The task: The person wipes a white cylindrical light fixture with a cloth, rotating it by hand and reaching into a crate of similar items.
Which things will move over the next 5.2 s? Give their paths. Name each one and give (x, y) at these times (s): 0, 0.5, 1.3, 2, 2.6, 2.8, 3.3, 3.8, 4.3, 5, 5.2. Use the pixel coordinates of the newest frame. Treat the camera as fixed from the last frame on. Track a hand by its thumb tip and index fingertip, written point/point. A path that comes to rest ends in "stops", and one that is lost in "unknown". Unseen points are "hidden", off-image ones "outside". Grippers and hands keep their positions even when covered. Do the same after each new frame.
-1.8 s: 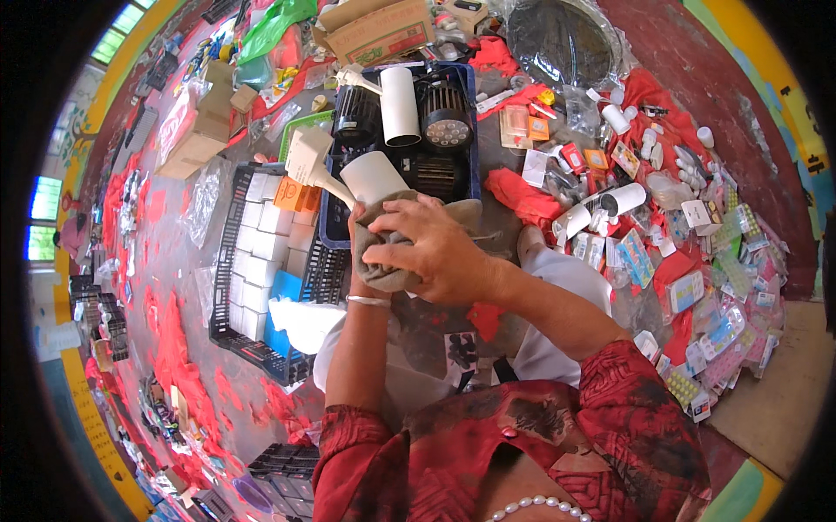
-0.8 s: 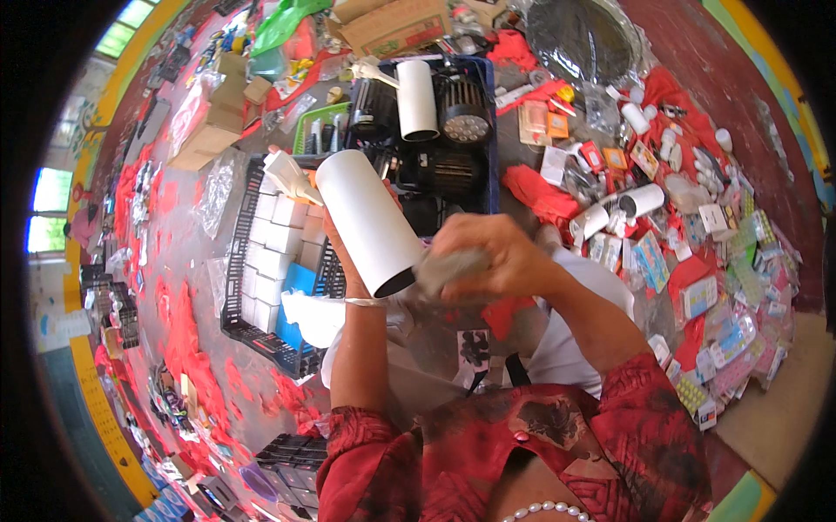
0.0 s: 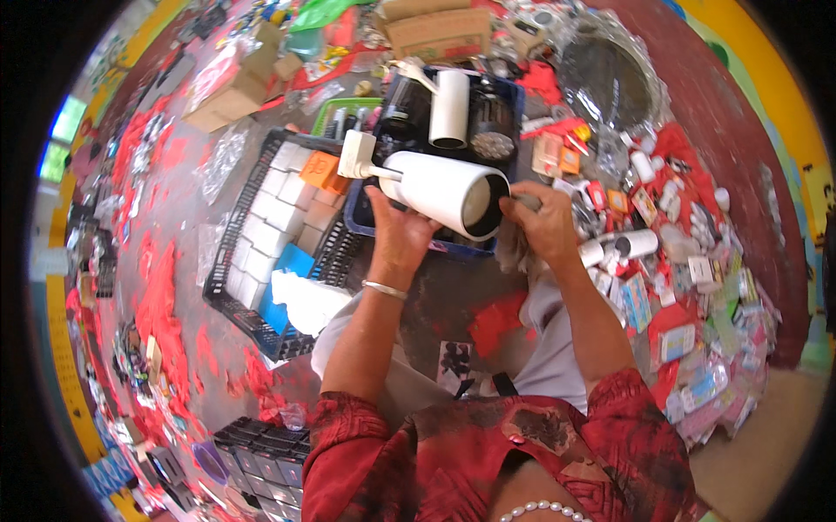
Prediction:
white cylindrical track light: (444, 192) (464, 219) (429, 171) (400, 159) (359, 152) (339, 158) (316, 156) (396, 156) (484, 184) (487, 176) (461, 176)
grey-brown cloth: (516, 232) (536, 252) (446, 151) (425, 171) (467, 182) (457, 161) (372, 222) (540, 208) (538, 218) (479, 240) (475, 268)
left hand: (366, 186)/(408, 170) (406, 198)/(449, 192) (388, 195)/(417, 188) (365, 193)/(401, 179) (351, 188)/(392, 170) (350, 186)/(389, 171) (323, 195)/(365, 174) (391, 192)/(433, 196) (439, 197)/(477, 206) (426, 206)/(462, 203) (411, 195)/(449, 195)
right hand: (504, 202)/(508, 196) (521, 216)/(521, 212) (450, 146)/(447, 92) (408, 144)/(382, 114) (492, 132)/(474, 118) (474, 85)/(454, 73) (365, 238)/(354, 217) (569, 174)/(546, 160) (553, 164)/(532, 160) (430, 261)/(429, 235) (462, 263)/(459, 242)

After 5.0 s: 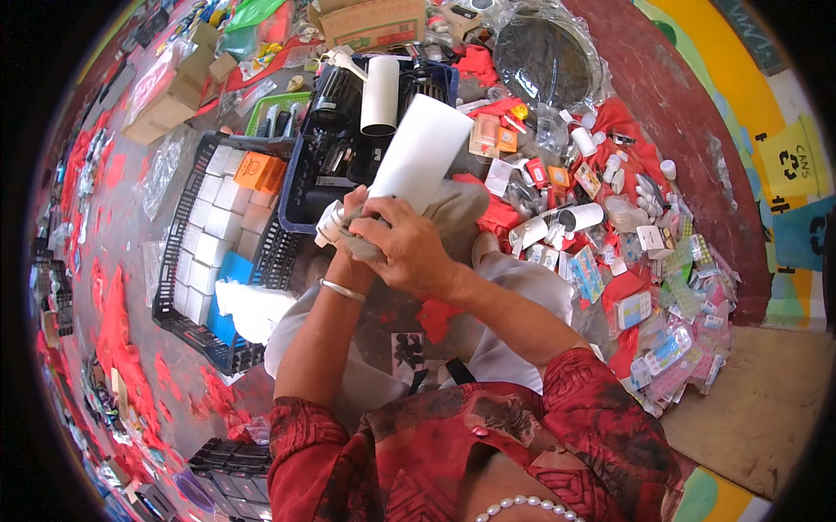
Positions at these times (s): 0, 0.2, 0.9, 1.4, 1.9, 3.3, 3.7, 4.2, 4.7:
white cylindrical track light: (418, 159) (391, 161) (398, 186) (409, 149) (395, 162) (385, 168) (383, 208) (361, 206) (374, 227)
grey-brown cloth: (411, 224) (411, 253) (373, 167) (334, 191) (512, 148) (472, 213) (452, 255) (417, 194) (415, 184)
left hand: (357, 195)/(394, 189) (341, 186)/(380, 182) (344, 183)/(374, 178) (337, 185)/(355, 171) (335, 181)/(362, 187) (311, 181)/(319, 157) (306, 196)/(279, 128) (285, 172)/(337, 143) (305, 168)/(349, 154)
right hand: (363, 251)/(359, 223) (396, 250)/(392, 229) (414, 58)/(422, 37) (352, 218)/(327, 188) (522, 126)/(521, 106) (489, 151)/(455, 156) (446, 232)/(424, 201) (438, 245)/(415, 208) (422, 226)/(416, 205)

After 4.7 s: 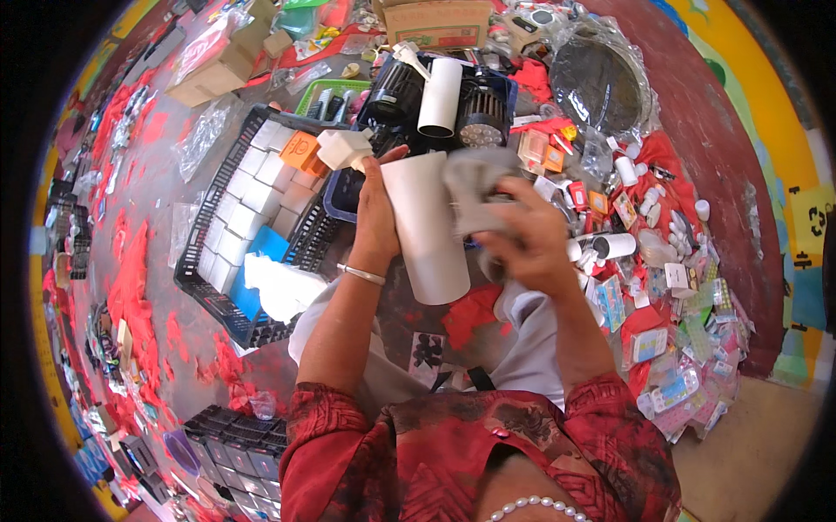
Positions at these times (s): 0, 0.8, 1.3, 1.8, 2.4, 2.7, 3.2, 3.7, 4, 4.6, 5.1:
white cylindrical track light: (426, 227) (421, 228) (444, 256) (414, 231) (419, 233) (387, 216) (384, 209) (389, 203) (385, 209) (408, 243) (381, 235)
grey-brown cloth: (481, 193) (497, 204) (512, 166) (510, 203) (458, 159) (448, 237) (444, 292) (501, 231) (506, 238) (421, 163) (477, 326)
left hand: (366, 157)/(411, 150) (375, 175)/(390, 142) (408, 173)/(425, 170) (370, 172)/(408, 165) (385, 175)/(417, 168) (356, 174)/(383, 165) (350, 157)/(374, 139) (313, 160)/(370, 138) (316, 166)/(380, 139) (359, 174)/(406, 157) (323, 181)/(381, 161)
right hand: (480, 235)/(479, 214) (518, 191)/(517, 159) (511, 168)/(503, 154) (522, 194)/(512, 183) (460, 178)/(450, 164) (472, 236)/(460, 224) (440, 273)/(425, 252) (457, 249)/(457, 220) (452, 265)/(449, 231) (422, 177)/(422, 156) (475, 314)/(463, 307)

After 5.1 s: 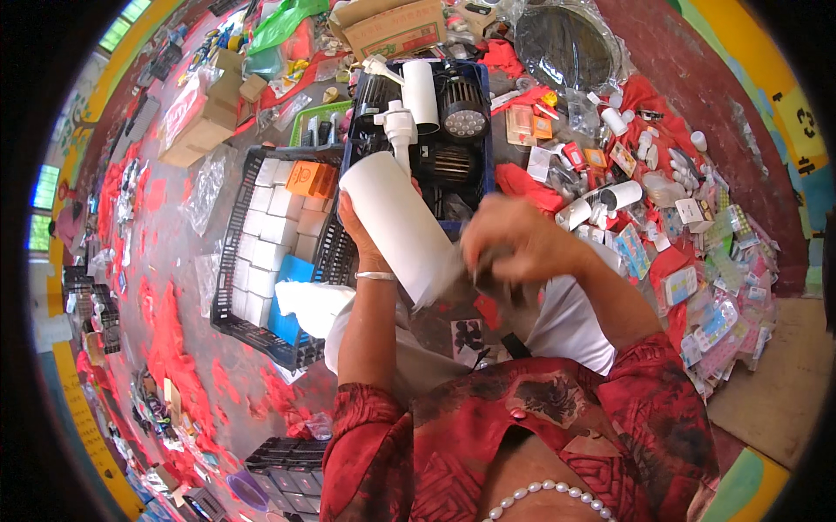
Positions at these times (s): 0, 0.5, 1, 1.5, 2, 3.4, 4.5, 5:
white cylindrical track light: (397, 228) (405, 248) (375, 233) (376, 217) (389, 211) (425, 217) (411, 191) (412, 209)
grey-brown cloth: (496, 281) (342, 189) (434, 168) (494, 234) (455, 271) (494, 130) (469, 253) (493, 259)
left hand: (335, 192)/(381, 164) (331, 201)/(361, 164) (322, 193)/(361, 161) (306, 199)/(343, 160) (324, 181)/(365, 151) (393, 175)/(398, 161) (331, 177)/(369, 150) (344, 173)/(395, 157)
right hand: (493, 271)/(480, 265) (367, 186)/(349, 175) (431, 161)/(414, 138) (482, 219)/(469, 204) (449, 256)/(440, 243) (489, 110)/(480, 92) (471, 218)/(457, 202) (483, 239)/(467, 222)

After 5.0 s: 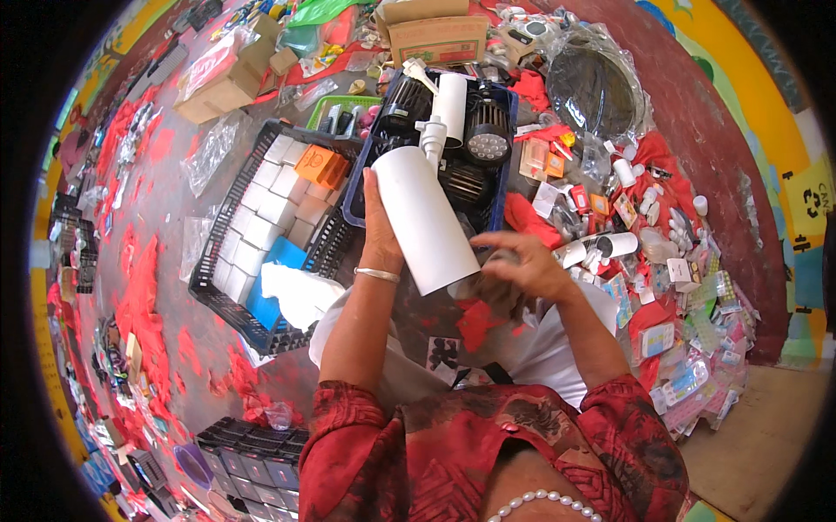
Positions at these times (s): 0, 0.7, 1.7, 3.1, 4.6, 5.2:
white cylindrical track light: (423, 219) (439, 241) (409, 202) (423, 227) (437, 227) (444, 235)
grey-brown cloth: (496, 284) (431, 143) (489, 285) (494, 223) (521, 231) (501, 172)
left hand: (364, 169)/(418, 165) (390, 178)/(426, 169) (350, 166)/(375, 146) (381, 180)/(423, 169) (406, 174)/(452, 172) (408, 183)/(426, 183)
right hand: (490, 263)/(478, 243) (453, 113)/(447, 88) (472, 248)/(457, 229) (465, 189)/(463, 169) (512, 215)/(508, 205) (501, 151)/(502, 144)

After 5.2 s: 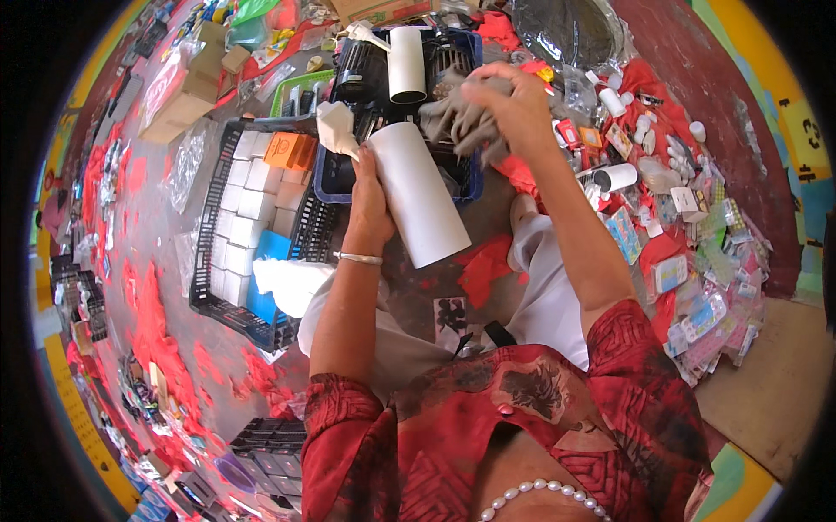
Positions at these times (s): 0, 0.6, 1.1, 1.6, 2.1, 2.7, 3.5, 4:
white cylindrical track light: (418, 194) (381, 177) (388, 189) (397, 200) (428, 222) (429, 211) (369, 177) (397, 164)
grey-brown cloth: (464, 115) (435, 241) (474, 130) (488, 206) (383, 108) (405, 102) (598, 130) (591, 129)
left hand: (368, 147)/(390, 143) (320, 150)/(339, 138) (357, 154)/(383, 134) (360, 141)/(375, 116) (408, 169)/(420, 153) (427, 154)/(421, 155) (310, 166)/(326, 152) (368, 165)/(373, 159)
right hand: (458, 92)/(460, 84) (459, 265)/(436, 246) (470, 106)/(467, 71) (496, 177)/(484, 155) (408, 120)/(399, 93) (419, 117)/(402, 94) (629, 110)/(629, 101) (622, 108)/(623, 107)

